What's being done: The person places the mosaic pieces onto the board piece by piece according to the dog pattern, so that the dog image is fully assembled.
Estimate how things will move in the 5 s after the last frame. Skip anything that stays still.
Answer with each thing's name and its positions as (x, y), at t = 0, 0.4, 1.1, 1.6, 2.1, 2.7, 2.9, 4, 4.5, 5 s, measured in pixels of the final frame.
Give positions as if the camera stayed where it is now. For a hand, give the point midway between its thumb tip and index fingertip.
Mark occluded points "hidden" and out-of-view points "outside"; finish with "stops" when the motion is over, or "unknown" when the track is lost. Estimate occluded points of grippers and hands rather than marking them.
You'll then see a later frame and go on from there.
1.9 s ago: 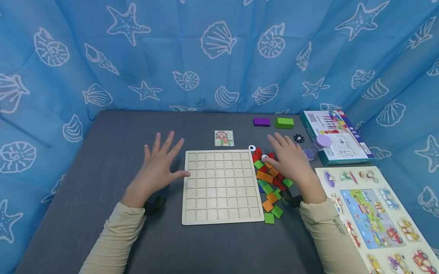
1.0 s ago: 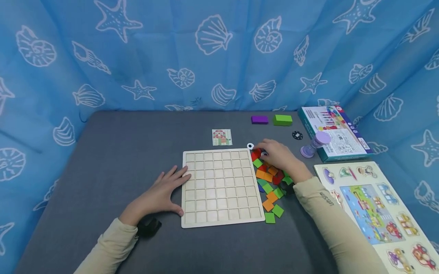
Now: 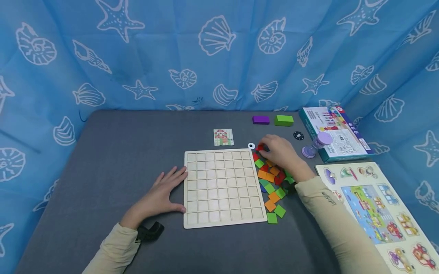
red quarter-circle tile: (261, 148) (218, 149) (201, 155) stops
orange square tile: hidden (271, 162) (271, 162) (271, 162) (271, 161) (271, 159) (264, 156) (210, 155) stops
right hand: (262, 150) (223, 151) (203, 158) (220, 153) (268, 161) (272, 161) (265, 158) (211, 157) (231, 152) (270, 151)

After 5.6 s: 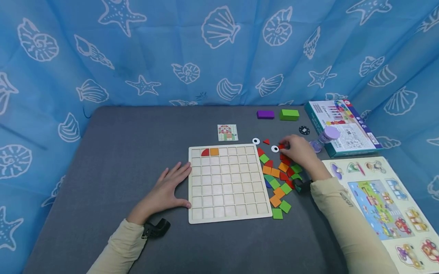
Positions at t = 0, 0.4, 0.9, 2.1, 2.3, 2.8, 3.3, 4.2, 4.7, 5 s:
red quarter-circle tile: (282, 146) (282, 145) (244, 142) (223, 152) stops
red quarter-circle tile: (261, 152) (261, 152) (261, 152) (261, 152) (261, 152) (261, 152) (260, 151) (240, 144) (199, 158) (196, 161)
right hand: (284, 147) (284, 146) (246, 144) (238, 147) (256, 147) (264, 152) (265, 151) (244, 147) (203, 159) (201, 161)

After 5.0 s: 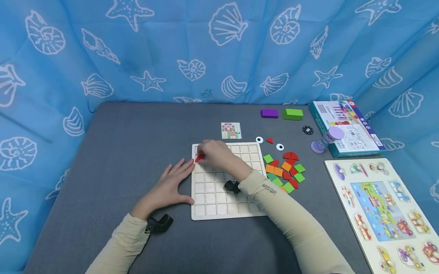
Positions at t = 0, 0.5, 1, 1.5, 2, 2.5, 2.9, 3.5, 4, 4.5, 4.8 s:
green square tile: (268, 158) (268, 158) (268, 158) (265, 155) (213, 160) (200, 166) stops
right hand: (205, 159) (225, 152) (270, 159) (267, 157) (216, 161) (203, 167) (201, 169) (251, 157) (281, 165) (272, 161) (272, 161)

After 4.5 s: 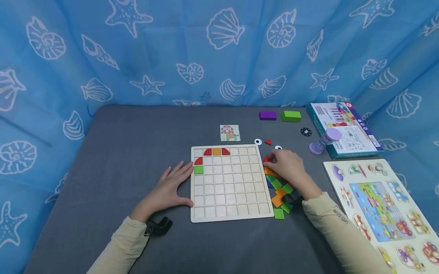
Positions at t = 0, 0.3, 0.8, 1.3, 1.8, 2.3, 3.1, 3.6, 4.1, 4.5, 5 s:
red quarter-circle tile: (267, 160) (267, 160) (269, 160) (246, 159) (199, 177) stops
round white eye tile: (258, 142) (258, 142) (258, 142) (258, 142) (258, 142) (258, 142) (258, 142) (259, 142) (230, 149) (209, 159) (208, 160)
right hand: (271, 163) (271, 162) (271, 161) (247, 162) (201, 179) (201, 179) (263, 143) (261, 143) (232, 150) (211, 160) (219, 157)

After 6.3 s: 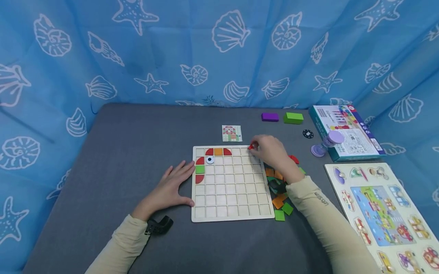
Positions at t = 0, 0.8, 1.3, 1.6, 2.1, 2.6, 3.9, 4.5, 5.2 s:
small red triangle tile: (251, 147) (217, 161) stops
round white eye tile: (280, 150) (280, 150) (280, 150) (280, 150) (277, 150) (274, 150) (228, 160) stops
red quarter-circle tile: (288, 159) (288, 159) (288, 159) (288, 159) (288, 159) (288, 159) (288, 159) (287, 158) (278, 157)
right hand: (254, 149) (222, 160) (222, 161) (220, 161) (273, 147) (277, 151) (247, 154) (290, 157) (282, 156)

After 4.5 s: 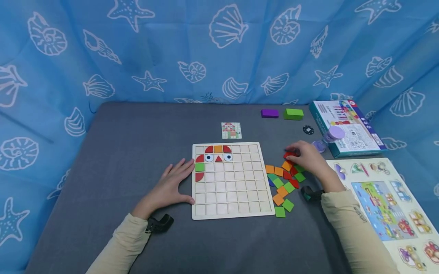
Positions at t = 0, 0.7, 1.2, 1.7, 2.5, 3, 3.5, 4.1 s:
red quarter-circle tile: (287, 155) (278, 154) (278, 154) (274, 152) (209, 167) stops
right hand: (290, 154) (282, 152) (281, 154) (276, 153) (213, 167) (220, 166) (284, 160) (291, 156)

